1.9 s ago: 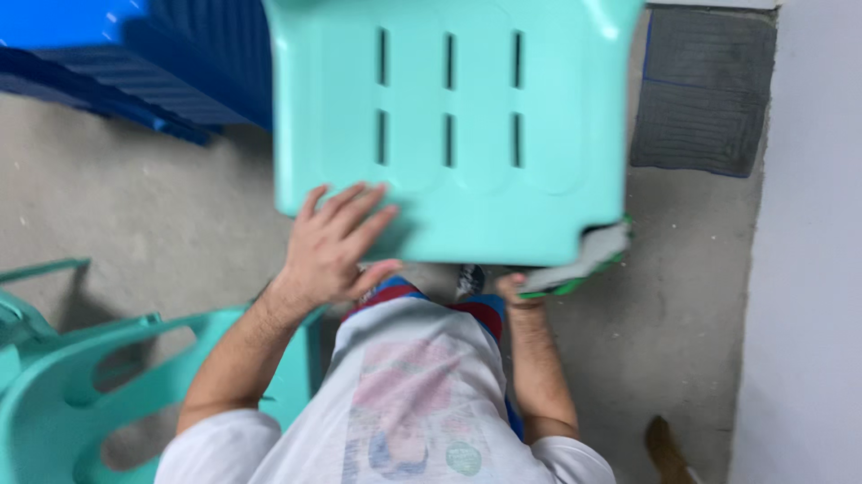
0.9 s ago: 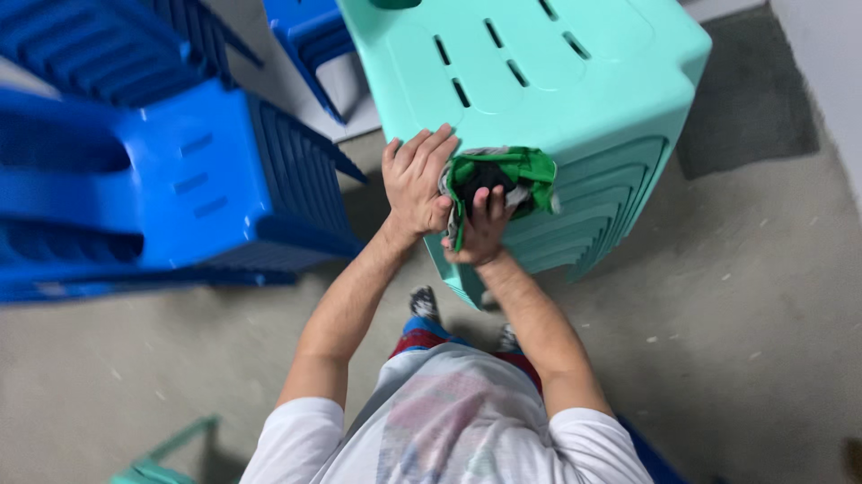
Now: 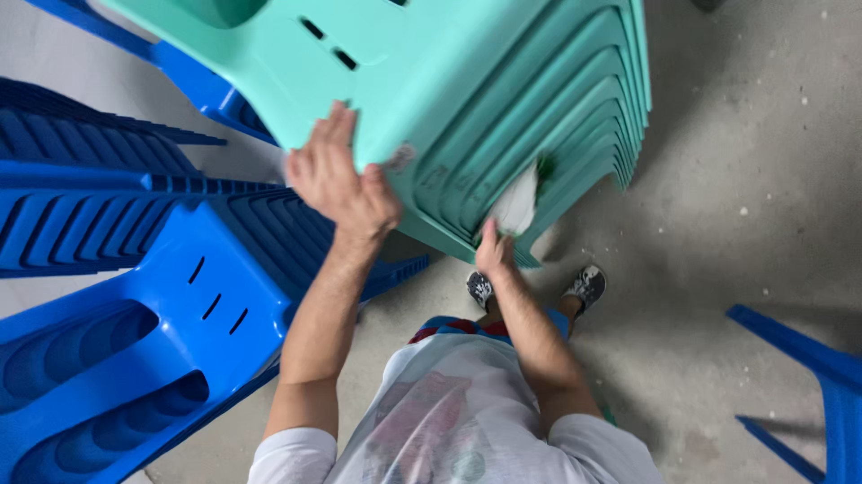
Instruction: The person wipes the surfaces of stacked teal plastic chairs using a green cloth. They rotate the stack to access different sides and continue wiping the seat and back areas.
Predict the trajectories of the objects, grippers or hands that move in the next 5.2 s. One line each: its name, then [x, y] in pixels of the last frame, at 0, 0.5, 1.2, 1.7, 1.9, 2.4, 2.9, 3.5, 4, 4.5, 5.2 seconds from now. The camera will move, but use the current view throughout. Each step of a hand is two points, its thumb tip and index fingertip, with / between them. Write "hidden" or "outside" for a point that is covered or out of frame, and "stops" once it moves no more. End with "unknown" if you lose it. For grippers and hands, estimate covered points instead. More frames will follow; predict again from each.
stack of teal plastic chairs: [451, 94] [483, 93] [428, 85] [423, 95] [435, 85] [465, 80] [462, 87] [405, 100] [396, 105] [349, 112] [390, 130]
green and grey cloth: [520, 196] [558, 221] [464, 116] [561, 71] [545, 114] [534, 188] [545, 211] [648, 57] [556, 74] [417, 110] [622, 75]
left hand: [372, 155]/[346, 104] [374, 146]/[355, 95] [337, 163]/[336, 111] [337, 141]/[323, 98] [337, 127]/[323, 86] [355, 109]/[341, 67] [350, 117]/[337, 70] [346, 157]/[331, 113] [361, 165]/[345, 123] [357, 190]/[343, 133] [338, 178]/[328, 141]
right hand: [511, 192]/[518, 180] [550, 201]/[548, 192] [428, 132]/[457, 82] [551, 97]/[557, 68] [500, 157]/[543, 117] [532, 191]/[540, 180] [543, 202]/[555, 191] [600, 100]/[607, 94] [515, 137]/[554, 74] [435, 166]/[433, 102] [629, 60]/[612, 61]

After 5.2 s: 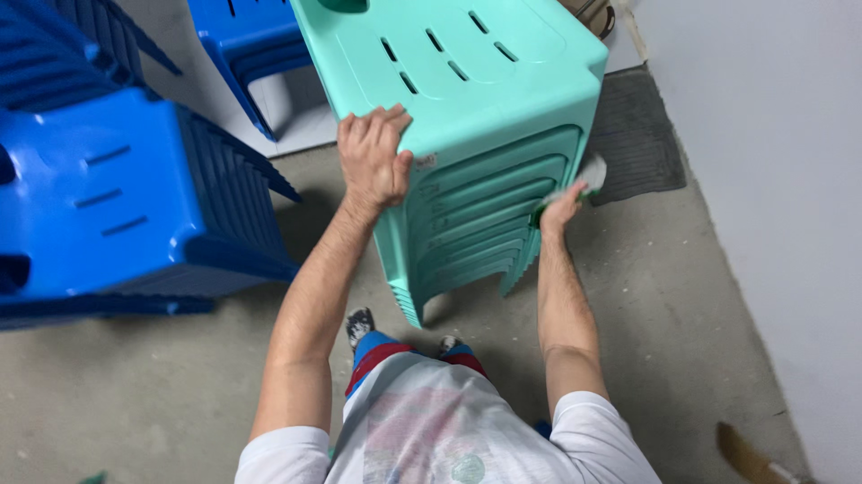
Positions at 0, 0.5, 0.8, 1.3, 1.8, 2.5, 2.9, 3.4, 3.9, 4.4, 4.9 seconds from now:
stack of teal plastic chairs: [465, 134] [457, 140] [455, 128] [395, 173] [362, 191] [393, 142] [422, 111] [456, 100] [478, 121] [481, 128] [457, 117]
green and grey cloth: [579, 186] [596, 97] [445, 188] [440, 226] [401, 315] [409, 187] [533, 179] [540, 208] [544, 229] [508, 242] [567, 117]
left hand: [410, 148]/[403, 118] [408, 165]/[411, 138] [388, 155]/[407, 142] [373, 167]/[384, 157] [328, 170]/[349, 164] [342, 163]/[358, 158] [402, 159]/[392, 136] [416, 129]/[418, 116] [438, 111]/[441, 99] [433, 117]/[437, 105] [412, 119]/[417, 108]
right hand: [589, 178]/[574, 175] [574, 117]/[594, 73] [403, 237]/[405, 199] [396, 258]/[399, 243] [422, 322]/[430, 312] [378, 240]/[387, 193] [502, 200]/[522, 171] [512, 210]/[525, 201] [527, 232]/[521, 214] [513, 234]/[513, 226] [558, 133]/[592, 116]

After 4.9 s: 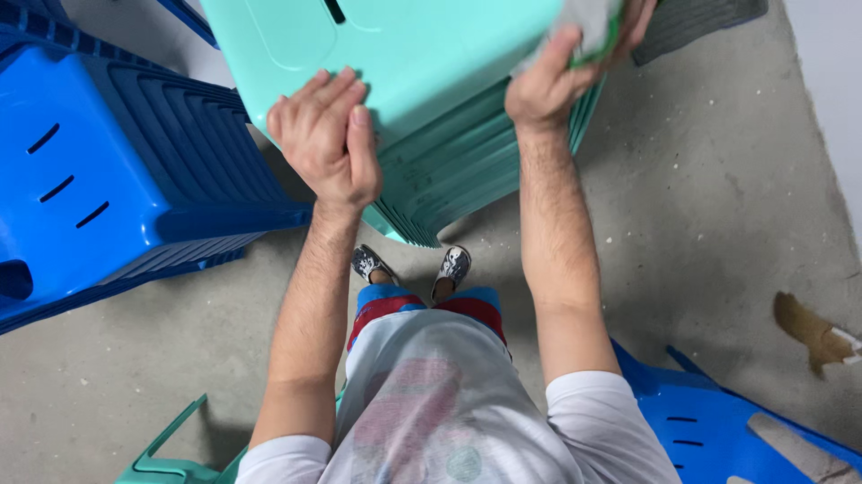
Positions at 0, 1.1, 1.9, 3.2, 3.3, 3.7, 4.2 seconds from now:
stack of teal plastic chairs: [424, 87] [357, 166] [333, 146] [360, 143] [352, 145] [366, 141] [398, 125]
green and grey cloth: [590, 27] [570, 58] [344, 228] [429, 167] [501, 116] [413, 211] [465, 218]
left hand: [359, 106]/[363, 85] [310, 220]/[301, 167] [239, 278]/[264, 187] [316, 198]/[286, 131] [323, 199]/[286, 132] [323, 194]/[275, 128] [363, 177]/[319, 108]
right hand: [578, 55]/[629, 18] [515, 92]/[547, 44] [321, 275]/[325, 255] [400, 195]/[432, 147] [475, 124]/[495, 90] [408, 211]/[436, 191] [451, 218]/[452, 205]

